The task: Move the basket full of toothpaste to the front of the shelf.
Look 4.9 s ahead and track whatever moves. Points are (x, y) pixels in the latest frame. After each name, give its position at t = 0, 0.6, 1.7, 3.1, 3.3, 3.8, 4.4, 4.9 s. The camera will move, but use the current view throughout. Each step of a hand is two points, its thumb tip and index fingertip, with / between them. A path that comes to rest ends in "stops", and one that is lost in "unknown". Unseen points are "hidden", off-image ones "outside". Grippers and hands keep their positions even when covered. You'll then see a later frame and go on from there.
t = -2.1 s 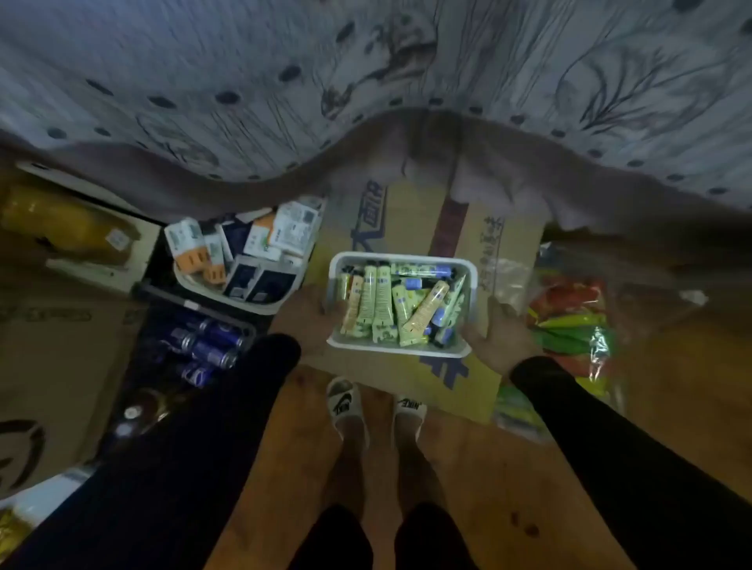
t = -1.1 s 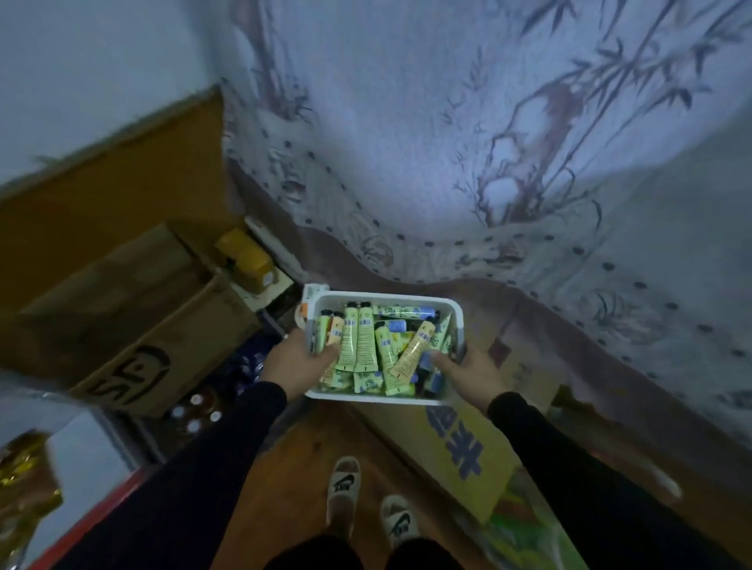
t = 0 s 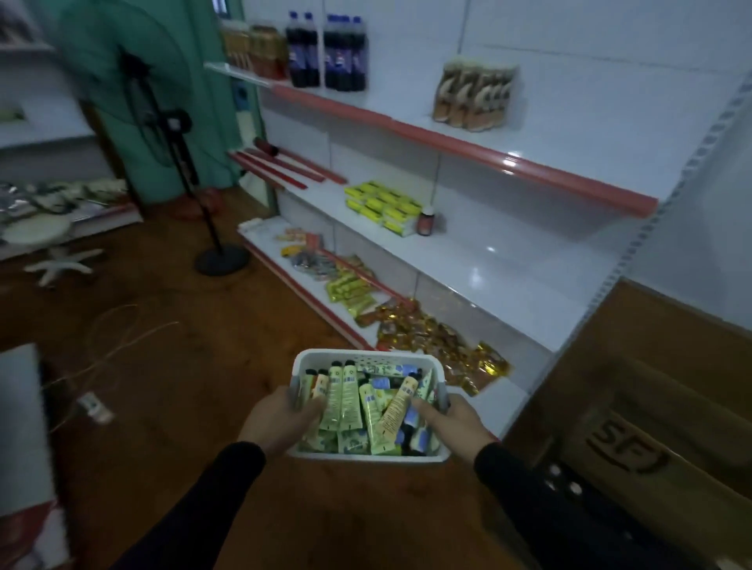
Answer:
white plastic basket of tubes: (369, 405) (194, 317) (64, 188) outside outside outside outside (6, 116)
left hand: (326, 395)/(307, 409) (151, 318)/(136, 336) (28, 182)/(24, 189) outside outside outside outside outside
right hand: (410, 398)/(413, 405) (229, 296)/(246, 308) (83, 177)/(102, 197) (11, 122)/(27, 138) (4, 118)/(28, 137) outside (7, 96)/(17, 105) (23, 110)/(33, 119)

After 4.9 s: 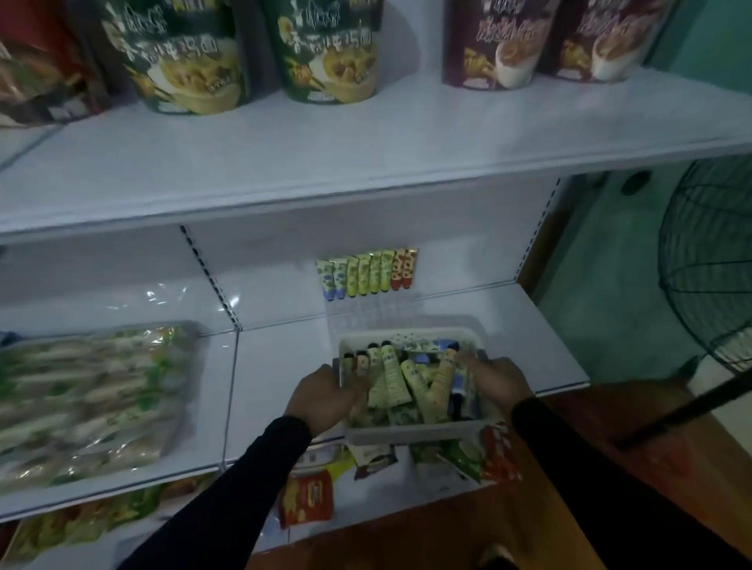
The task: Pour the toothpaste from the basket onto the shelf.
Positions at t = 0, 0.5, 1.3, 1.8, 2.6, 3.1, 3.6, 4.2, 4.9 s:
white plastic basket of tubes: (414, 385) (433, 385) (503, 364) (505, 365) (520, 323) (534, 304) (530, 309) (523, 310) (511, 305)
left hand: (368, 371)/(347, 393) (395, 376)/(375, 385) (471, 352)/(454, 359) (463, 351)/(455, 349) (481, 281)/(473, 293) (498, 284)/(486, 265) (503, 299)/(479, 264) (501, 283)/(476, 268) (503, 284)/(461, 262)
right hand: (462, 349)/(471, 371) (475, 337)/(487, 354) (563, 338)/(561, 350) (572, 373)/(584, 357) (565, 328)/(577, 330) (584, 322)/(578, 316) (574, 330)/(582, 318) (559, 337)/(576, 323) (525, 338)/(566, 326)

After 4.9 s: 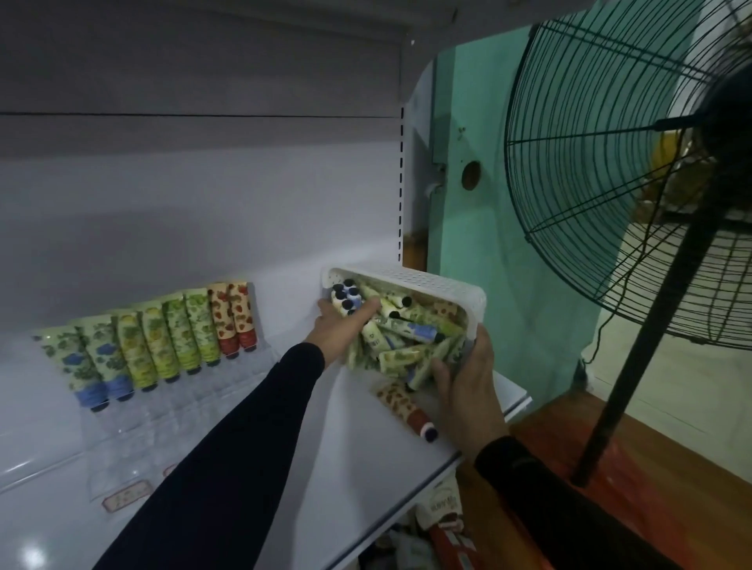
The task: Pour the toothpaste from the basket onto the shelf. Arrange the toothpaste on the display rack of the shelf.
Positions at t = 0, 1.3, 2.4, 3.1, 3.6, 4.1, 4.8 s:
red strawberry-patterned tube: hidden hidden hidden (270, 345) (22, 391) (37, 404) (41, 405)
green and blue blueberry-patterned tube: hidden hidden (372, 352) (353, 338) (239, 350) (222, 349) (217, 353)
left hand: (380, 294)/(325, 297) (328, 349)/(316, 356) (345, 357)/(327, 365) (269, 362)/(273, 368) (69, 423)/(32, 418) (74, 433)/(61, 417) (77, 434)/(62, 419)
right hand: (435, 358)/(476, 323) (427, 401)/(479, 359) (377, 365)/(397, 380) (355, 343)/(357, 341) (230, 341)/(247, 344) (214, 338)/(237, 347) (190, 344)/(206, 338)

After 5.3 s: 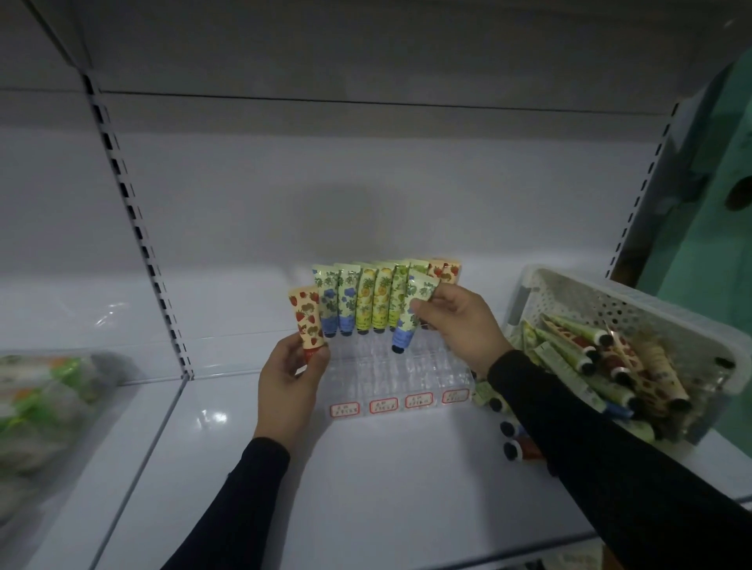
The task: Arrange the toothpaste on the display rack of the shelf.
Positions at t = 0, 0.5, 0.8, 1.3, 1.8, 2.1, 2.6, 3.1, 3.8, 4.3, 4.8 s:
red strawberry-patterned tube: (308, 320) (297, 329) (298, 331) (298, 331) (299, 331) (301, 330) (300, 330) (300, 329) (348, 327) (389, 304) (437, 293)
green and blue blueberry-patterned tube: (411, 311) (349, 303) (338, 305) (331, 315) (329, 314) stops
left hand: (324, 349)/(317, 334) (318, 355)/(311, 347) (324, 353)/(314, 346) (322, 354)/(315, 346) (322, 356)/(314, 348) (321, 357)/(315, 349) (322, 356)/(315, 348) (320, 355)/(313, 347) (348, 371)/(353, 344) (299, 408)/(283, 407) (309, 407)/(288, 380)
right hand: (409, 300)/(429, 316) (352, 296)/(364, 310) (339, 297)/(350, 306) (330, 305)/(341, 307) (333, 285)/(344, 304) (331, 279)/(339, 300) (331, 281)/(336, 299) (324, 284)/(343, 313) (350, 318)/(353, 332) (391, 285)/(397, 294) (443, 278)/(450, 292)

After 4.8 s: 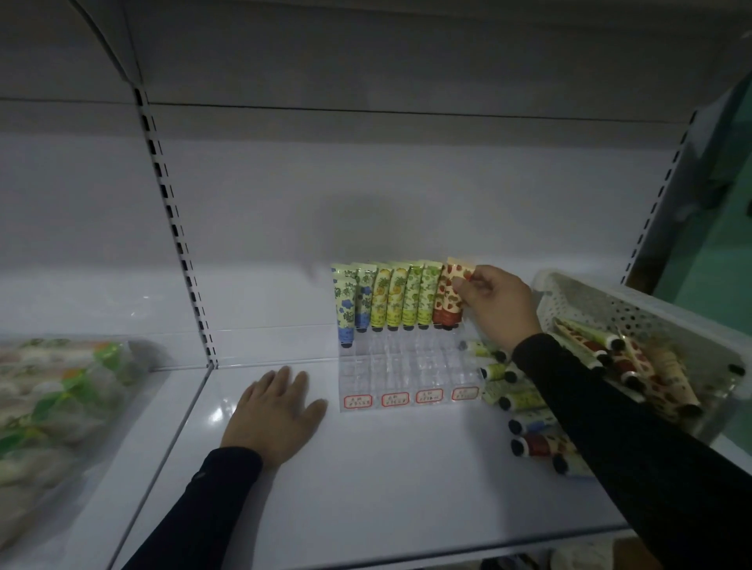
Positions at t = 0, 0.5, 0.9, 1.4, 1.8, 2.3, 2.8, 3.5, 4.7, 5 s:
left hand: (325, 397)/(306, 372) (325, 396)/(308, 374) (324, 399)/(305, 381) (323, 400)/(305, 377) (324, 400)/(306, 371) (323, 401)/(302, 384) (323, 400)/(303, 381) (323, 401)/(305, 382) (331, 374)/(320, 353) (506, 439)/(490, 395)
right hand: (456, 279)/(463, 293) (446, 289)/(454, 299) (451, 288)/(461, 299) (451, 280)/(462, 299) (475, 262)/(468, 271) (472, 261)/(464, 271) (458, 274)/(460, 293) (457, 271)/(459, 297) (513, 336)/(507, 343) (555, 412)/(544, 409)

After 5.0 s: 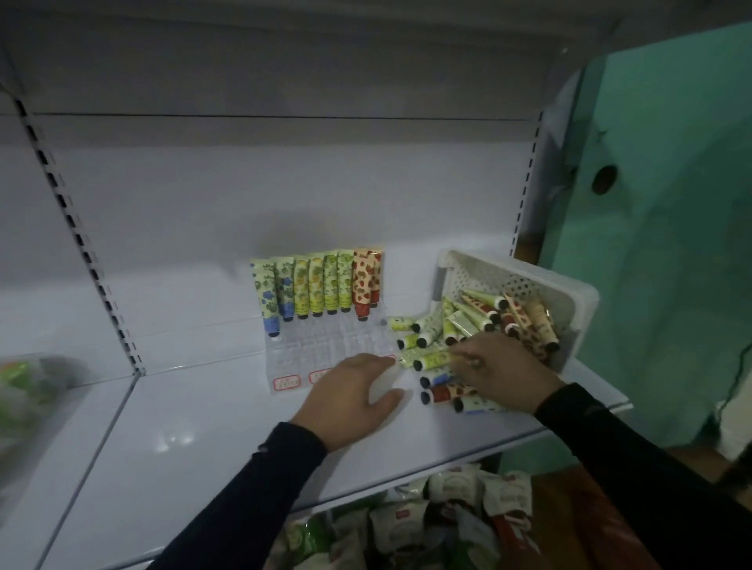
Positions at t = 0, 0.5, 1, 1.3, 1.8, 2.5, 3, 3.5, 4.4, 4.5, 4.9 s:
green and blue blueberry-patterned tube: (477, 404) (478, 399) (438, 412) (444, 411) (438, 384) (346, 323) (294, 286) (282, 294) stops
bunch of blue and red patterned tubes: (444, 387) (462, 383) (412, 397) (410, 396) (383, 353) (288, 337) (216, 342) (226, 343) (238, 343) (238, 344) (229, 343)
left hand: (406, 388)/(397, 357) (478, 409)/(459, 376) (429, 429)/(408, 382) (429, 433)/(404, 373) (397, 385)/(382, 364) (321, 352)/(311, 341) (247, 348)/(237, 345) (257, 351)/(246, 346) (265, 356)/(255, 341) (264, 355)/(254, 343) (259, 352)/(250, 344)
right hand: (449, 362)/(443, 362) (493, 400)/(474, 385) (433, 416)/(419, 393) (444, 417)/(441, 394) (442, 356)/(458, 366) (360, 297)/(358, 314) (307, 267)/(322, 290) (289, 269)/(301, 292) (283, 272)/(290, 288) (283, 273)/(290, 287) (290, 270)/(296, 285)

